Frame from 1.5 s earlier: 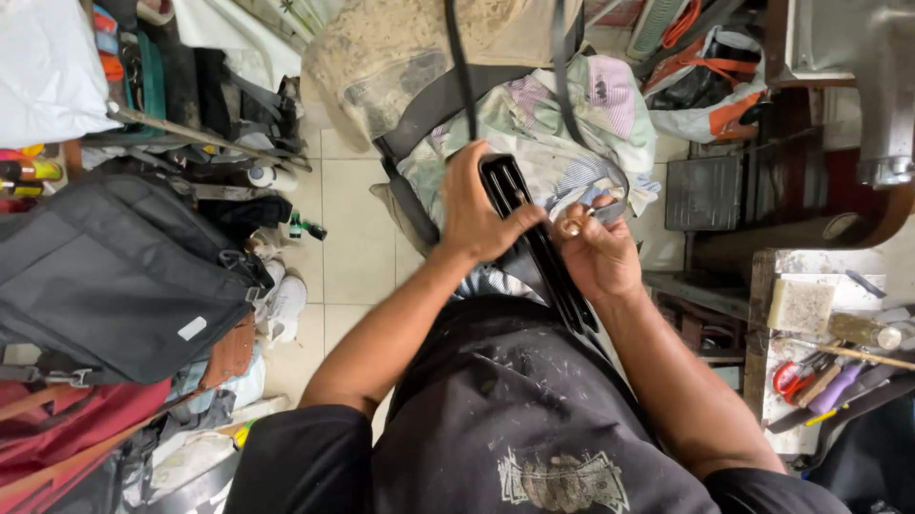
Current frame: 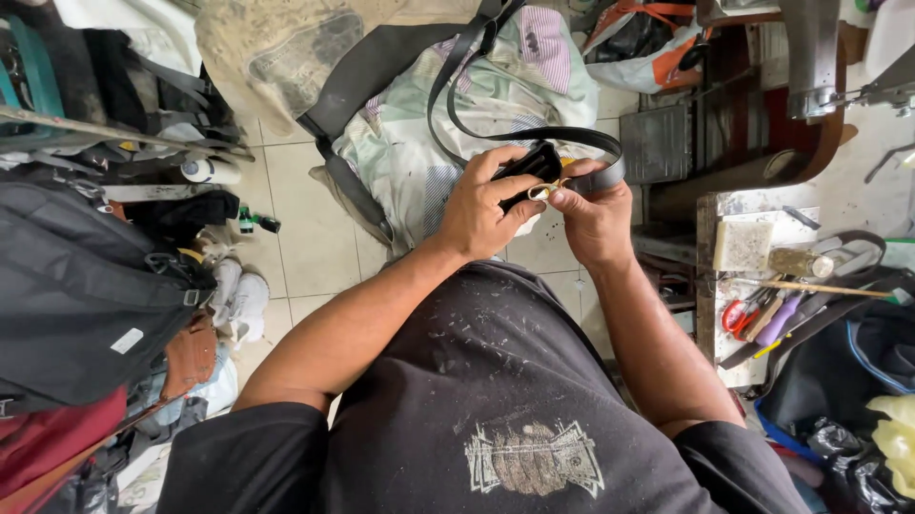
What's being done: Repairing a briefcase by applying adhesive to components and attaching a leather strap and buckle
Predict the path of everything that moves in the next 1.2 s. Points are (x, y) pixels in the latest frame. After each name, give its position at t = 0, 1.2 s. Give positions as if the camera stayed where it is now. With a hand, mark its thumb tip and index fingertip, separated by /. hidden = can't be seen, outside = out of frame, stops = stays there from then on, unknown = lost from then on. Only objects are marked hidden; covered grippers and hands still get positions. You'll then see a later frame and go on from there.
black leather briefcase: (529, 178) (523, 203)
left hand: (547, 203)/(545, 181) (532, 182)/(534, 187)
right hand: (552, 193)/(573, 176) (550, 183)/(550, 199)

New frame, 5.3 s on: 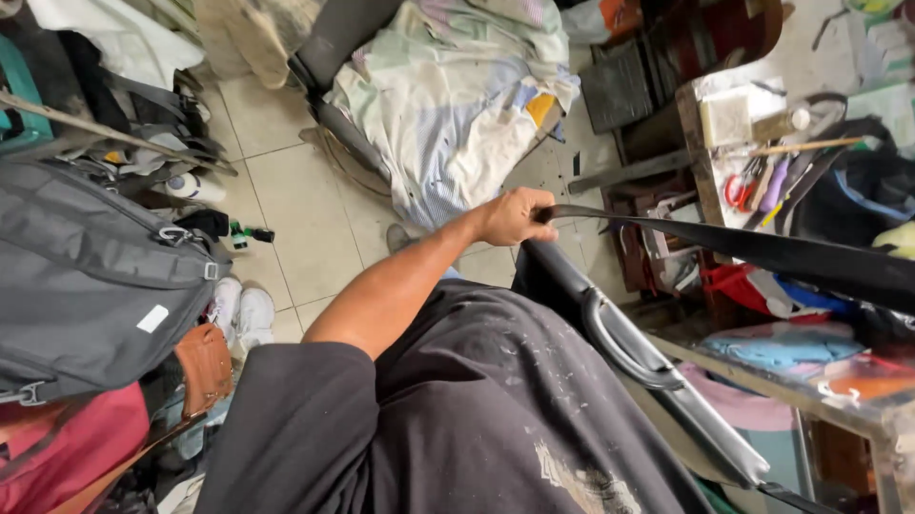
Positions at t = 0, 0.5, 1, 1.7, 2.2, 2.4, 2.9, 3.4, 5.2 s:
black leather briefcase: (636, 371) (630, 339) (638, 303) (676, 369) (657, 371) (639, 380) (631, 363) (563, 298) (616, 329)
black leather strap with buckle: (772, 257) (858, 263) (889, 323) (789, 369) (733, 393) (714, 402) (758, 438) (757, 481) (670, 474)
left hand: (554, 234)/(553, 223) (618, 226)/(632, 215) (630, 266)/(665, 246) (814, 376)/(830, 366) (723, 391)/(751, 389) (695, 373)/(756, 384) (781, 421)/(767, 416) (614, 378)/(632, 377) (637, 396)/(634, 400)

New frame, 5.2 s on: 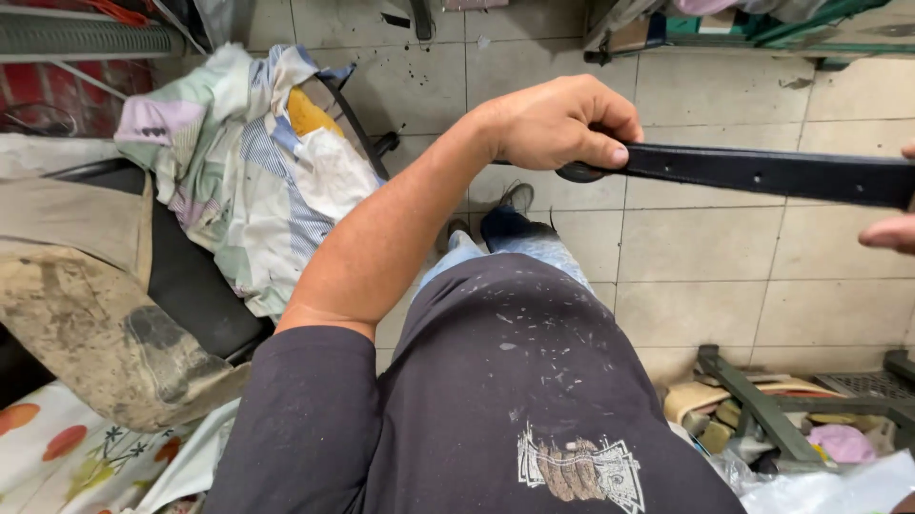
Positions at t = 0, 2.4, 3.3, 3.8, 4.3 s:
black leather briefcase: (503, 163) (452, 106) (420, 82) (407, 109) (419, 100)
black leather strap with buckle: (772, 173) (597, 123) (562, 142) (549, 151) (537, 164)
left hand: (619, 164)/(624, 168) (485, 99)/(512, 93) (493, 109)/(489, 107) (481, 135)/(496, 117) (463, 136)/(472, 124)

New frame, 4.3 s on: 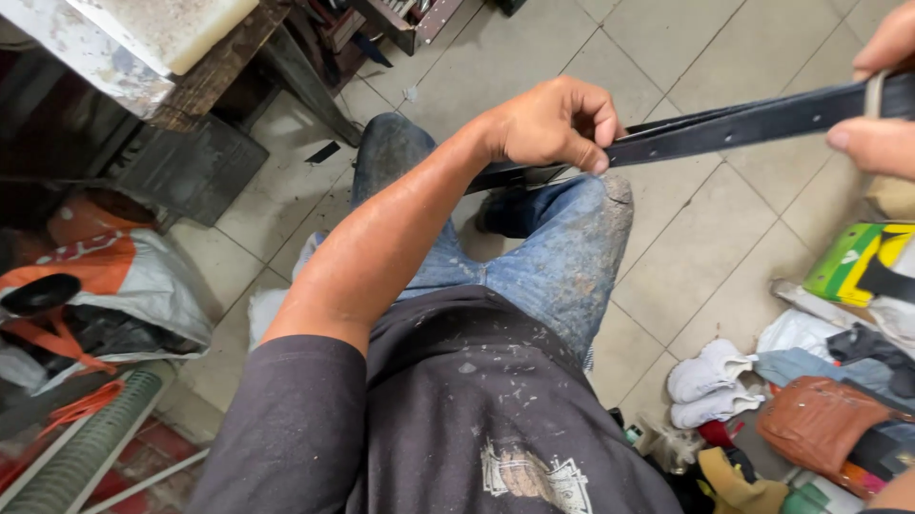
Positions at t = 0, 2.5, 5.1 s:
black leather briefcase: (512, 177) (501, 161) (561, 159)
black leather strap with buckle: (758, 123) (772, 115) (744, 234)
left hand: (599, 171)/(602, 149) (618, 136)/(635, 150) (497, 176)/(533, 165)

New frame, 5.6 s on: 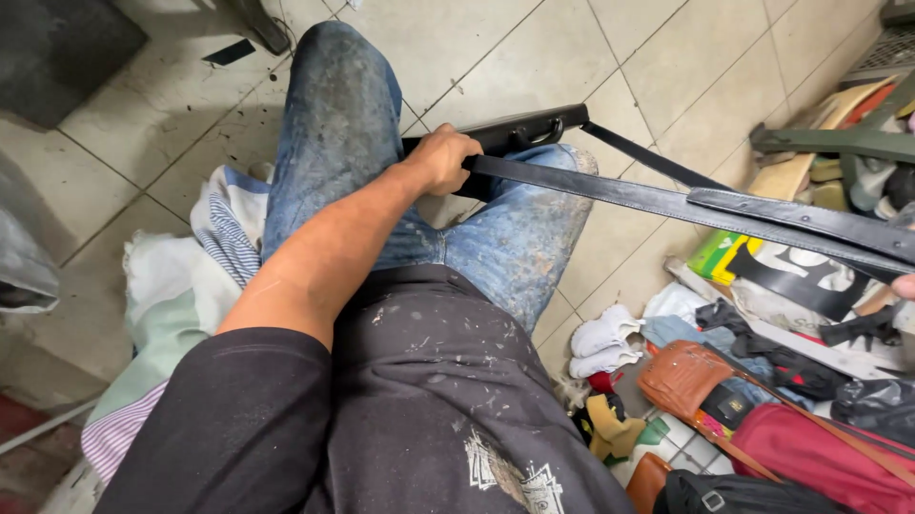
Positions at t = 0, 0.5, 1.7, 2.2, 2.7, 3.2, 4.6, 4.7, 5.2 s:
black leather briefcase: (500, 138) (511, 138) (562, 240) (610, 194) (551, 153) (522, 167) stops
black leather strap with buckle: (758, 221) (783, 244) (780, 234) (761, 284) (665, 299) (581, 289) (580, 277) (588, 292) (576, 292)
left hand: (469, 175)/(481, 159) (469, 184)/(494, 157) (693, 248)/(705, 233) (654, 271)/(637, 276) (609, 277)/(601, 285) (569, 286)/(561, 292) (542, 268)/(545, 258) (554, 283)/(551, 271) outside

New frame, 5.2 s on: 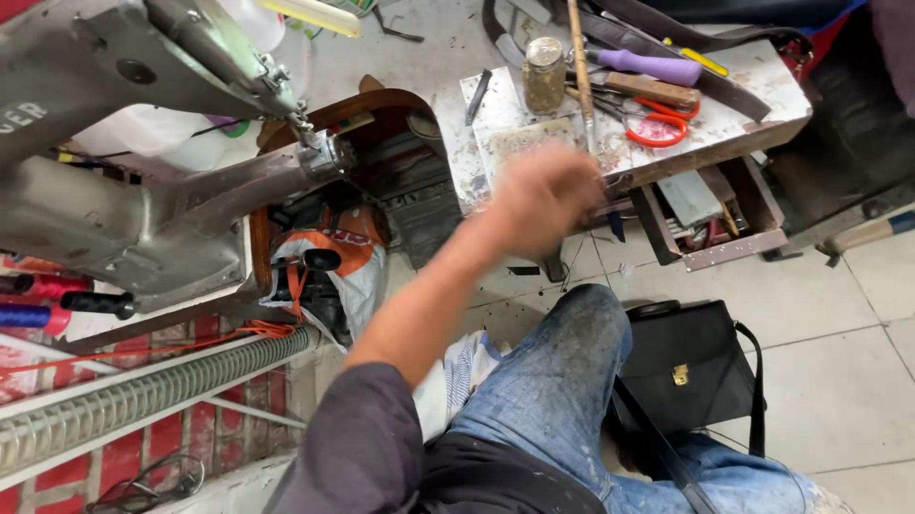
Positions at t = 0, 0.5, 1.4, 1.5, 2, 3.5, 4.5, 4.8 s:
black leather strap with buckle: outside outside (714, 509) (713, 509) (701, 498) outside (733, 505) (739, 507)
small black leather strip: (478, 97) (505, 90) (702, 481) (704, 478) (672, 476) (721, 502) (725, 483) (724, 484)
left hand: (581, 197)/(591, 185) (480, 103)/(487, 82) (689, 486)/(687, 481) (691, 486)/(687, 482) (659, 470)/(658, 468) (705, 508)/(701, 496) (707, 496)/(713, 465) (706, 496)/(711, 463)

